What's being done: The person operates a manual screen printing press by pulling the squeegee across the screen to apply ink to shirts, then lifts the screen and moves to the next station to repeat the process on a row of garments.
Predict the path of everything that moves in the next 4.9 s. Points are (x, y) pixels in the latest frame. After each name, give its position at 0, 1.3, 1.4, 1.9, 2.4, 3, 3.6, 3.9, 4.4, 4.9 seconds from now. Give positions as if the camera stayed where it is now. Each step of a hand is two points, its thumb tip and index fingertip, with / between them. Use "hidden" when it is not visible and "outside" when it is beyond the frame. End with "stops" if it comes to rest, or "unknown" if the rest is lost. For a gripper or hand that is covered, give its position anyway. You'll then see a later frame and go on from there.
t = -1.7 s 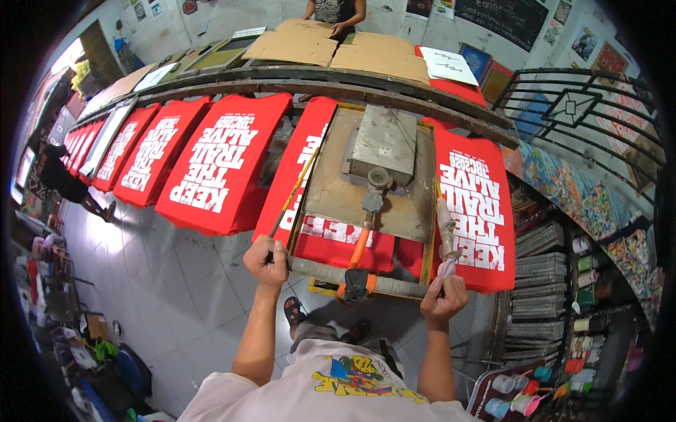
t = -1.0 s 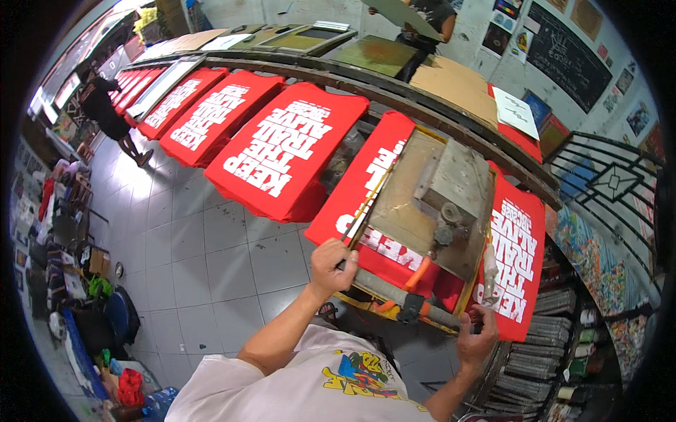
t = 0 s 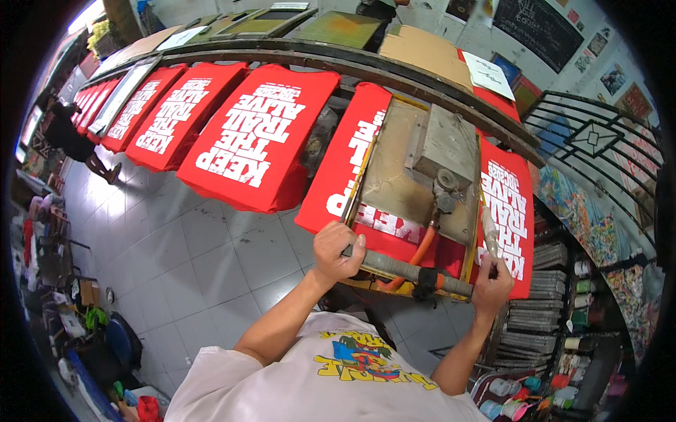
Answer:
metal flash dryer on yellow frame: (431, 185) (432, 186) (433, 186) (433, 185) (433, 185) (436, 205) (387, 274) (353, 291) (344, 252) (345, 233)
left hand: (361, 236)/(355, 246) (357, 238)/(352, 247) (357, 239)/(351, 247) (356, 237)/(354, 247) (358, 235)/(352, 246) (362, 222)/(351, 233) (312, 334)/(305, 347) (262, 351)/(264, 357) (219, 282)/(226, 283) (213, 278)/(218, 264)
right hand: (488, 253)/(488, 264) (490, 254)/(488, 266) (490, 254)/(488, 265) (490, 255)/(489, 265) (496, 257)/(492, 266) (479, 251)/(478, 263) (437, 315)/(451, 321) (396, 345)/(415, 349) (354, 317)/(375, 320) (343, 318)/(364, 322)

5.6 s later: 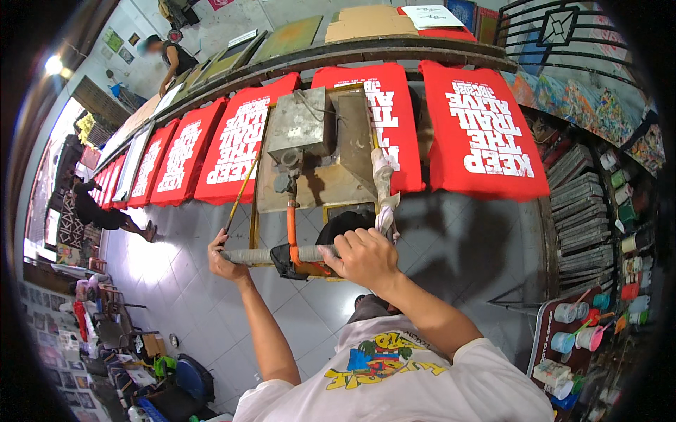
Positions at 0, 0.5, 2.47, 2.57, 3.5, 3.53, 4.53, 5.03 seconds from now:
metal flash dryer on yellow frame: (309, 164) (312, 164) (314, 165) (314, 165) (314, 164) (314, 164) (314, 161) (321, 156)
left hand: (214, 251)/(226, 251) (214, 252)/(226, 253) (211, 251)/(225, 252) (211, 251)/(225, 252) (212, 252)/(226, 252) (212, 252)/(226, 252) (212, 253)/(225, 253) (232, 249)/(242, 241)
right hand: (323, 250)/(347, 252) (325, 251)/(348, 255) (323, 251)/(346, 255) (323, 250)/(346, 254) (323, 252)/(345, 253) (323, 252)/(345, 253) (326, 251)/(349, 255) (357, 224)/(379, 228)

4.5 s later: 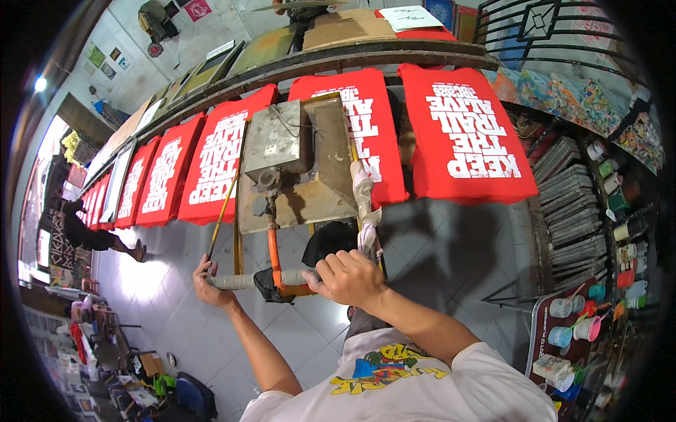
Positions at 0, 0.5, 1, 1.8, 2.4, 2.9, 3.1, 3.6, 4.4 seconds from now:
metal flash dryer on yellow frame: (293, 179) (299, 175) (330, 175) (355, 180) (357, 179) (358, 178) (357, 179) (356, 180) (291, 198)
left hand: (198, 277)/(211, 276) (217, 273)/(226, 264) (288, 279)/(294, 285) (295, 268)/(299, 273) (293, 266)/(298, 272) (294, 266)/(298, 271) (294, 266)/(298, 271) (295, 268)/(298, 273) (237, 302)/(239, 305)
right hand: (308, 274)/(332, 276) (339, 244)/(362, 247) (431, 231)/(442, 238) (453, 268)/(460, 279) (451, 266)/(459, 277) (451, 266)/(459, 277) (451, 265)/(460, 278) (453, 267)/(460, 279) (362, 265)/(375, 274)

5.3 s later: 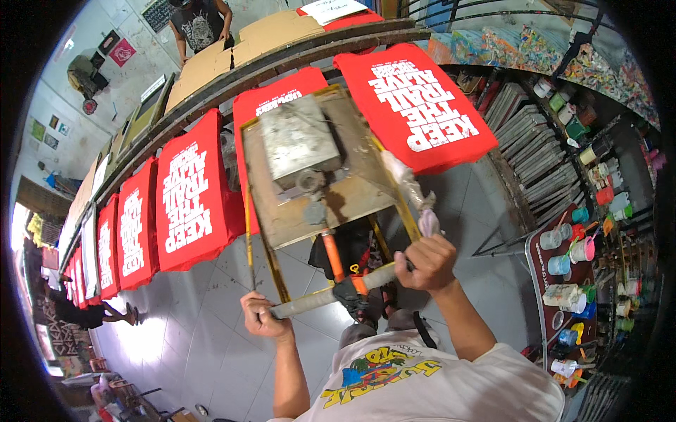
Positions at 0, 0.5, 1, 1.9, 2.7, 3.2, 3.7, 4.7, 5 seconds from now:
metal flash dryer on yellow frame: (317, 185) (386, 125) (393, 91) (370, 84) (366, 63) (367, 61) (365, 61) (376, 72) (373, 72)
left hand: (268, 308)/(271, 309) (306, 189)/(306, 195) (315, 138)/(318, 141) (329, 114)/(323, 118) (327, 102)/(325, 105) (323, 100)/(321, 105) (323, 101)/(322, 105) (315, 140)/(303, 120) (333, 201)/(311, 174)
right hand: (403, 254)/(419, 264) (447, 179)/(456, 193) (446, 130)/(453, 139) (428, 108)/(432, 101) (393, 68)/(391, 67) (390, 65)/(387, 64) (392, 64)/(388, 63) (439, 76)/(450, 89) (434, 73)/(446, 87)

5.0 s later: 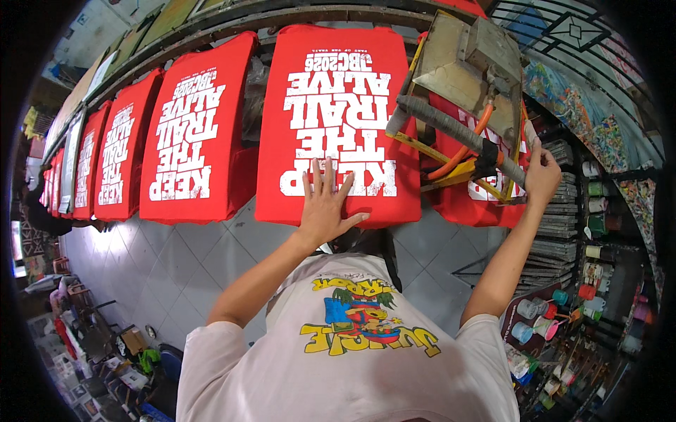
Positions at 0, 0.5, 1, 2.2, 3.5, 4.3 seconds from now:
metal flash dryer on yellow frame: (472, 87) (473, 87) (474, 80) (488, 91) (497, 100) (506, 121)
left hand: (366, 215)/(351, 171) (377, 208)/(359, 168) (356, 173)/(326, 137) (418, 91)/(398, 70) (410, 81)/(403, 67) (418, 85)/(419, 73)
right hand: (537, 139)/(535, 153) (537, 140)/(536, 153) (537, 140)/(535, 153) (537, 149)/(531, 162) (523, 172)/(517, 183) (519, 195)/(514, 202)

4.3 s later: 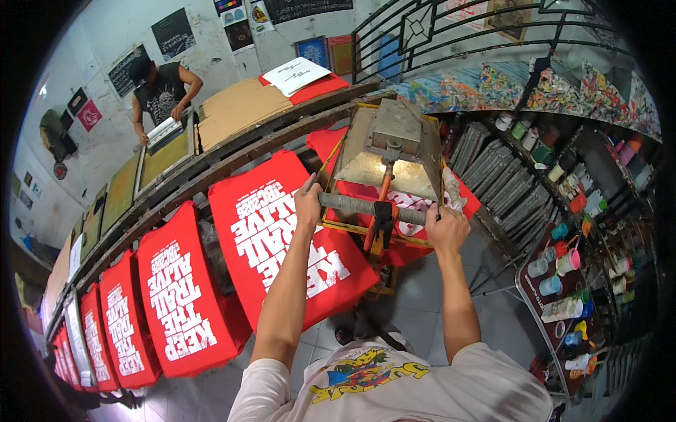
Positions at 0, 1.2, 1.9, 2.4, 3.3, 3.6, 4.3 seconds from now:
metal flash dryer on yellow frame: (389, 164) (383, 149) (379, 147) (383, 147) (386, 149) (387, 161) (413, 184)
left hand: (316, 187)/(314, 176) (305, 156)/(309, 154) (306, 156)/(311, 151) (306, 157)/(311, 154) (298, 156)/(306, 152) (304, 185)/(307, 177) (380, 272)/(359, 259)
right hand: (434, 205)/(438, 213) (407, 187)/(415, 196) (409, 187)/(416, 198) (409, 188)/(415, 196) (405, 188)/(410, 197) (425, 208)/(429, 214) (479, 205)/(482, 207)

